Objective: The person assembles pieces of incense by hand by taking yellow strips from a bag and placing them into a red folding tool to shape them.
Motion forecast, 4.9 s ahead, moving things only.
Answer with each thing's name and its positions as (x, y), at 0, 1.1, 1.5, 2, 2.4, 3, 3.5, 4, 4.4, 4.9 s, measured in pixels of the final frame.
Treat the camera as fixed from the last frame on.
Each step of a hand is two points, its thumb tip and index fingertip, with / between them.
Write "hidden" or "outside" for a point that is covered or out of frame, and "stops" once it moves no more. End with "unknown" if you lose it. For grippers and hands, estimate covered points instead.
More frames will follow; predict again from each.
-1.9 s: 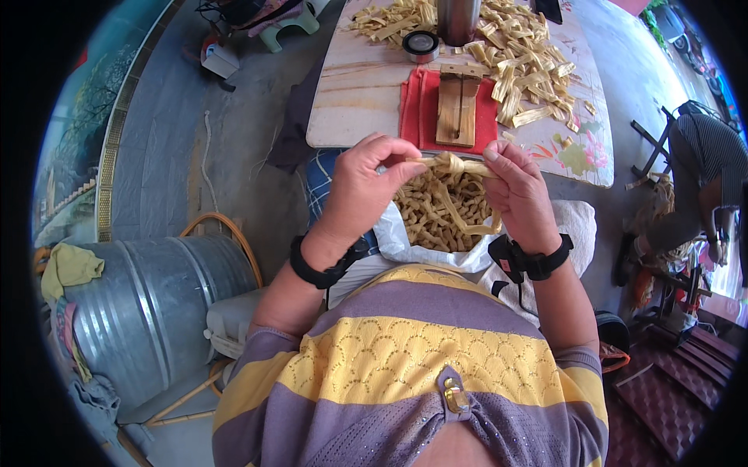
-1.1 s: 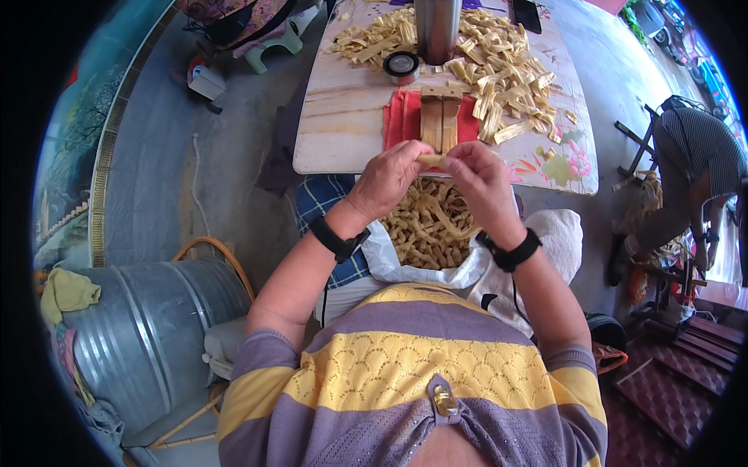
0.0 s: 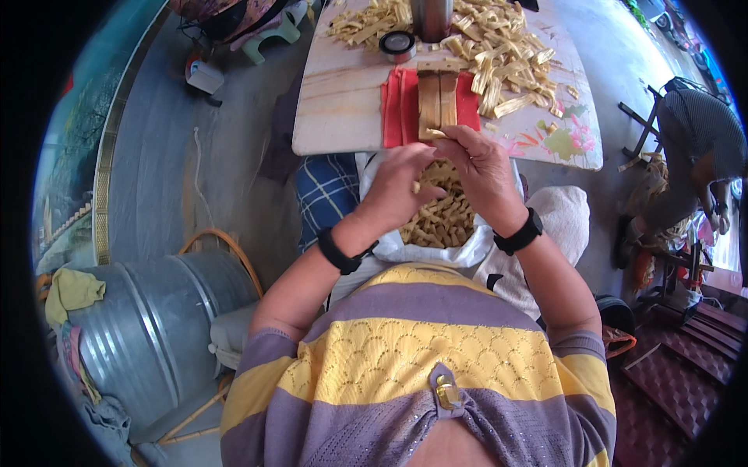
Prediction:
pale yellow strip: (437, 134) (420, 198) (436, 171) (415, 180) (418, 175) (440, 171) (425, 170) (406, 160) (432, 115) (452, 116)
left hand: (437, 187)/(441, 157) (418, 170)/(437, 175) (425, 181)/(427, 177) (413, 173)/(423, 163) (416, 171)/(421, 162) (439, 185)/(434, 173) (414, 175)/(430, 147) (403, 152)/(400, 142) (420, 116)/(424, 116) (411, 116)/(406, 115)
right hand: (446, 143)/(443, 138) (423, 213)/(421, 202) (437, 165)/(436, 169) (420, 197)/(429, 192) (431, 195)/(431, 174) (460, 150)/(456, 165) (440, 167)/(446, 173) (412, 173)/(417, 191) (457, 119)/(459, 138) (461, 112)/(466, 121)

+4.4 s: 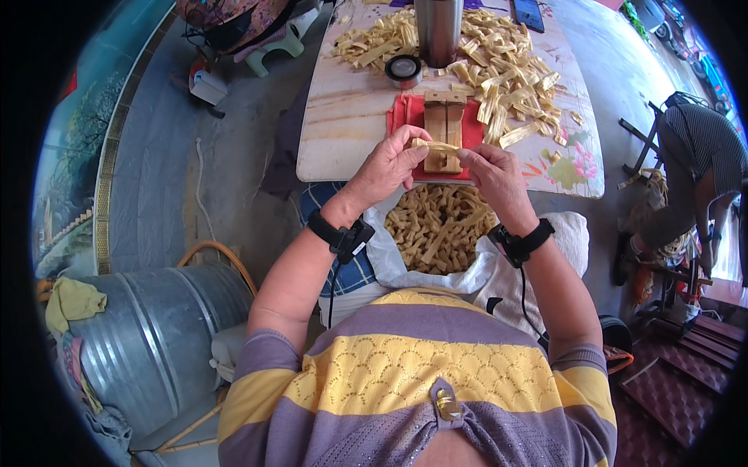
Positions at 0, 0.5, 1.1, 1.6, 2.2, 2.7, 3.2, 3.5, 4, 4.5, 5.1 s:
pale yellow strip: (438, 146) (457, 144) (413, 212) (425, 215) (431, 197) (437, 192) (444, 190) (426, 216) (429, 170) (443, 139) (426, 164)
left hand: (426, 147)/(430, 147) (416, 145)/(411, 143) (418, 203)/(435, 209) (408, 200)/(427, 179) (425, 202)/(431, 182) (437, 199)/(439, 205) (427, 195)/(426, 173) (411, 217)/(428, 200) (424, 171)/(427, 166) (427, 139)/(424, 141) (421, 209)/(425, 200)
right hand: (462, 151)/(464, 170) (466, 141)/(471, 150) (416, 221)/(411, 217) (434, 186)/(425, 203) (443, 207)/(445, 196) (452, 199)/(438, 199) (473, 188)/(472, 201) (428, 220)/(432, 238) (453, 175)/(453, 196) (463, 137)/(462, 154) (440, 183)/(444, 178)

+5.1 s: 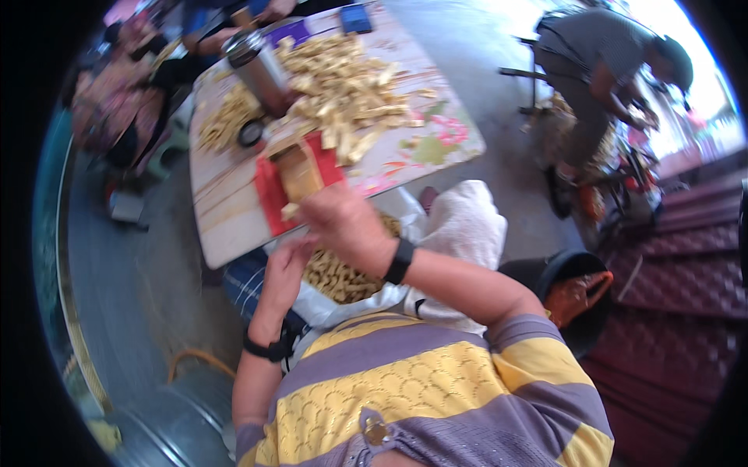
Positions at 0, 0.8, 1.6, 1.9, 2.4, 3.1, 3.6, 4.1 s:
pale yellow strip: (291, 211) (288, 251) (281, 247) (282, 254) (282, 257) (308, 264) (273, 276) (255, 262)
left hand: (312, 249)/(315, 239) (280, 258)/(275, 237) (282, 248)/(272, 234) (277, 244)/(283, 249) (294, 260)/(302, 271) (303, 274)/(308, 252) (262, 257)/(254, 247) (232, 247)/(249, 235)
right hand: (311, 221)/(311, 216) (293, 232)/(298, 244) (291, 259)/(294, 255) (303, 259)/(303, 272) (301, 252)/(301, 260) (307, 271)/(320, 272) (289, 287)/(302, 288) (294, 276)/(301, 276)

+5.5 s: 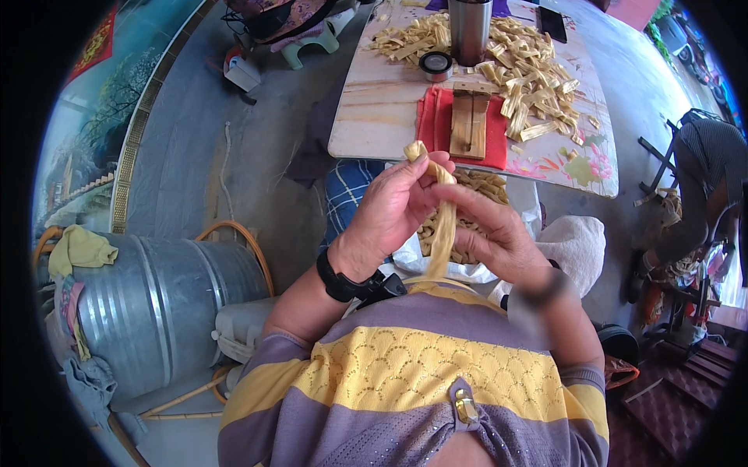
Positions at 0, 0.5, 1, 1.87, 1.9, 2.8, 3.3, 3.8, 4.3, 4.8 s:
pale yellow strip: (443, 193) (412, 207) (435, 194) (441, 194) (440, 192) (464, 175) (452, 195) (433, 183) (464, 130) (484, 139)
left hand: (418, 156)/(442, 156) (406, 154)/(419, 160) (434, 188)/(448, 182) (436, 186)/(439, 176) (437, 186)/(439, 177) (436, 171)/(433, 163) (439, 203)/(447, 188) (437, 162)/(419, 163) (454, 132)/(453, 122) (445, 132)/(441, 132)
right hand: (454, 241)/(437, 195) (427, 259)/(408, 241) (432, 210)/(431, 198) (443, 204)/(449, 189) (439, 206)/(449, 189) (520, 155)/(504, 176) (450, 196)/(455, 209) (436, 200)/(447, 210) (484, 137)/(487, 151) (489, 140)/(497, 149)

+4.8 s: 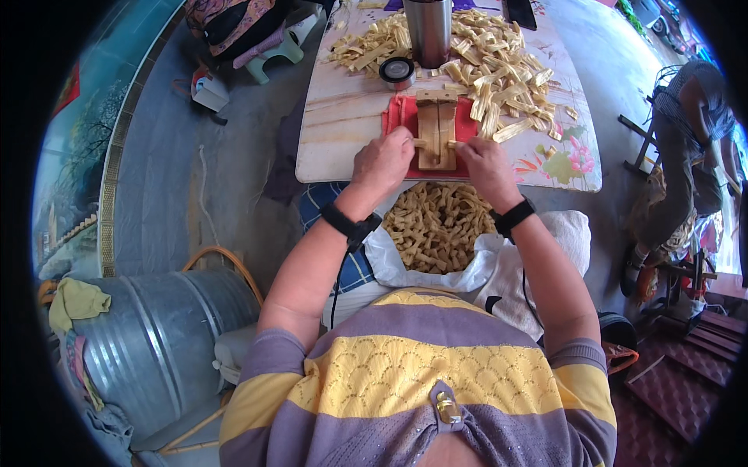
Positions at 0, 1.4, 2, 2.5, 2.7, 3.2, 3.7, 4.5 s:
pale yellow strip: (453, 145) (435, 140) (403, 146) (404, 199) (412, 245) hidden hidden hidden
left hand: (411, 144)/(407, 143) (422, 142)/(423, 140) (393, 143)/(411, 135) (407, 207)/(411, 193) (419, 258)/(417, 233) (411, 258)/(416, 249) (395, 233)/(400, 204) (429, 214)/(427, 219)
right hand: (458, 147)/(468, 154) (454, 139)/(458, 138) (479, 166)/(484, 169) (507, 132)/(494, 124) (441, 228)/(444, 227) (449, 192)/(455, 185) (423, 219)/(425, 217) (654, 282)/(628, 269)

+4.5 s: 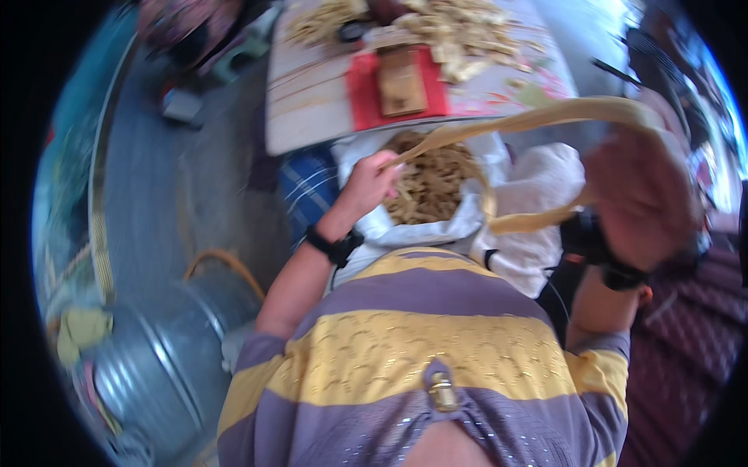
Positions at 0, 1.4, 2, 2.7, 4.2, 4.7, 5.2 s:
long pale yellow strip: (549, 114) (368, 167) (357, 125) (387, 112) (374, 131) (392, 123) (383, 125)
left hand: (402, 165)/(401, 171) (382, 195)/(392, 190) (364, 133)/(366, 127) (354, 120)/(387, 139) (371, 129)/(371, 117) (389, 124)/(389, 145) (367, 132)/(366, 105)
right hand: (645, 138)/(608, 127) (395, 156)/(392, 156) (373, 135)/(373, 146) (399, 110)/(388, 93) (384, 141)/(379, 129) (409, 105)/(394, 118) (403, 117)/(405, 125)

